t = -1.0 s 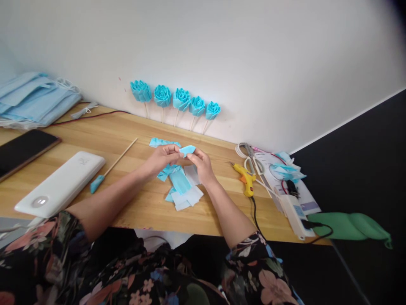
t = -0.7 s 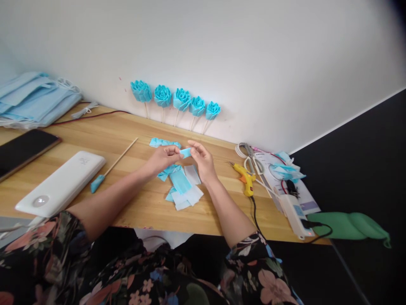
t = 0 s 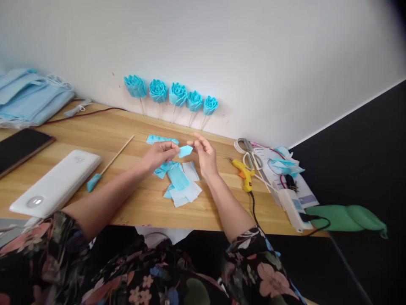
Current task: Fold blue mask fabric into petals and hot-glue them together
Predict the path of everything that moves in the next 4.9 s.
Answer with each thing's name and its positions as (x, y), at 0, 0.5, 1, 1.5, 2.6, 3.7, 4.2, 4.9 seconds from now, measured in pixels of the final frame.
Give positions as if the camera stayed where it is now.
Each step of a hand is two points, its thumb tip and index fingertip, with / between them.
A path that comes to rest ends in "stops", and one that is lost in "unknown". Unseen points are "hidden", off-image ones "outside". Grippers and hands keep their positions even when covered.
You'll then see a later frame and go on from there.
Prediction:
blue mask fabric petal: (185, 151) (184, 147) (183, 147) (186, 150) (194, 140) (182, 144) stops
left hand: (181, 150)/(176, 156) (176, 147)/(175, 153) (171, 147)/(175, 146) (184, 153)/(177, 157) (157, 127)/(158, 136) (150, 123)/(152, 136) (186, 155)/(182, 164) (200, 218)/(208, 214)
right hand: (195, 141)/(192, 134) (186, 150)/(185, 148) (186, 147)/(187, 138) (184, 149)/(185, 138) (199, 141)/(197, 143) (192, 148)/(192, 153) (196, 143)/(196, 152) (180, 152)/(176, 151)

